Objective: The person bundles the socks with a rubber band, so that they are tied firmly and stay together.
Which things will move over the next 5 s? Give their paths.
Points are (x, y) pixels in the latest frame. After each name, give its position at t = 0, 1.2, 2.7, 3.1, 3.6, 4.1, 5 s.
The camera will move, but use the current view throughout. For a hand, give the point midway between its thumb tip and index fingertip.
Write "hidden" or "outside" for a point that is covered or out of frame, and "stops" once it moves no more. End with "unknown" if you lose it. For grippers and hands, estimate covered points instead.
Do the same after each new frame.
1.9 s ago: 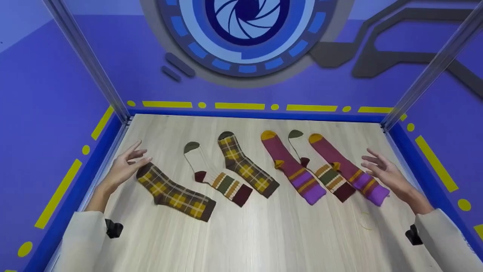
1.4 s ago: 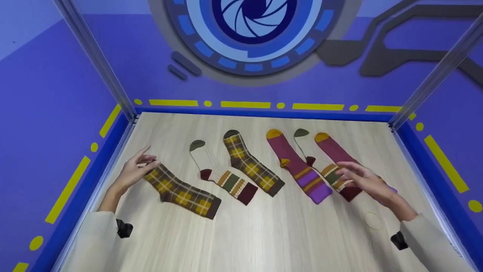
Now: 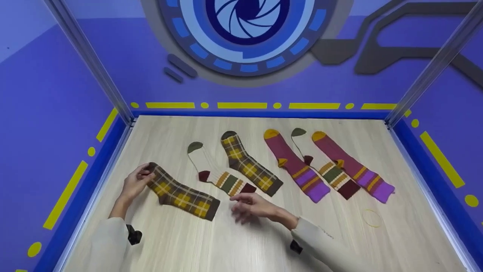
brown and yellow plaid sock: (178, 194) (179, 197) (239, 219) (247, 218) stops
left hand: (155, 172) (155, 174) (199, 204) (210, 204) (212, 207) (213, 207) (215, 200)
right hand: (236, 205) (217, 209) (281, 211) (296, 205) (291, 215) (291, 215) (294, 209)

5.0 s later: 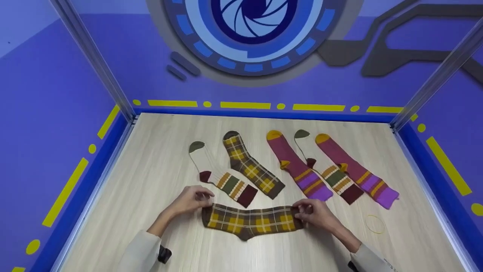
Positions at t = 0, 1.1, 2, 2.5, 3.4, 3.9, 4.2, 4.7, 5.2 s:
brown and yellow plaid sock: (248, 166) (248, 166) (251, 168) (253, 169) (257, 181) (254, 210) (252, 223) stops
left hand: (216, 202) (234, 144) (232, 140) (237, 146) (227, 159) (214, 194) (211, 212) stops
right hand: (296, 213) (280, 188) (284, 187) (290, 183) (308, 187) (305, 208) (299, 216) stops

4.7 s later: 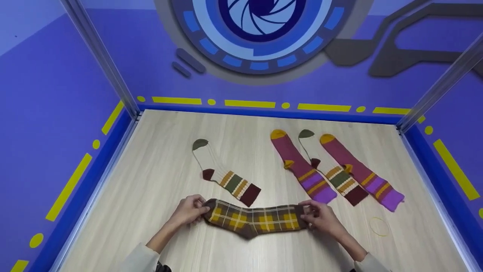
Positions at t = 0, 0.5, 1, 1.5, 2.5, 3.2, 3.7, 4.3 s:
cream sock with green and orange stripes: (222, 175) (222, 175) (222, 175) (222, 175) (222, 175) (225, 177) (245, 178) (247, 180)
left hand: (211, 210) (212, 210) (211, 212) (210, 211) (190, 149) (202, 155) (210, 162) (212, 164)
right hand: (302, 214) (302, 216) (302, 215) (304, 212) (263, 192) (263, 194) (287, 181) (289, 182)

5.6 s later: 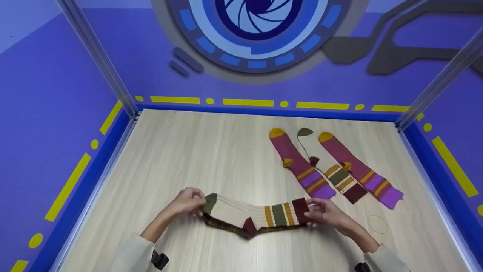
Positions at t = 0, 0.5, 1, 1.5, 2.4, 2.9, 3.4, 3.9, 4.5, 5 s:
cream sock with green and orange stripes: (257, 216) (256, 217) (256, 217) (254, 203) (258, 200) stops
left hand: (209, 205) (206, 211) (215, 207) (214, 192) (222, 176) (274, 151) (303, 141) (306, 138) (308, 142) (308, 137)
right hand: (308, 212) (305, 215) (302, 212) (301, 200) (319, 201) (348, 197) (359, 196) (362, 194) (359, 199) (369, 188)

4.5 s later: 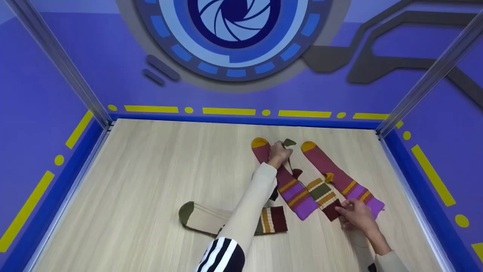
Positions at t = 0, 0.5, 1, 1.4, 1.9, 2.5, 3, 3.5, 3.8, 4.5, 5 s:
cream sock with green and orange stripes: (311, 179) (312, 175) (303, 173) (282, 180) (256, 197) (237, 222) stops
left hand: (291, 152) (290, 147) (273, 148) (250, 155) (216, 177) (192, 212) (187, 214) (191, 217) (193, 216) (203, 191) (242, 157)
right hand: (341, 211) (351, 200) (349, 192) (328, 192) (304, 199) (282, 215) (284, 212) (281, 219) (282, 218) (300, 212) (315, 203)

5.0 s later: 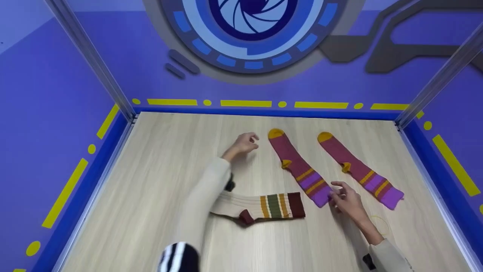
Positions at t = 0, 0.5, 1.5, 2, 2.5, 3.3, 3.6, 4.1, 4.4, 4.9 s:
pink and purple sock with orange toe: (297, 165) (297, 166) (282, 171) (279, 177) (278, 177) (276, 169) (272, 168) (265, 182) (259, 199) (256, 207)
left hand: (259, 147) (277, 143) (249, 158) (239, 167) (241, 162) (239, 157) (235, 153) (223, 166) (215, 185) (210, 198)
right hand: (332, 191) (331, 194) (322, 187) (322, 186) (322, 187) (325, 175) (323, 174) (318, 185) (311, 198) (303, 205)

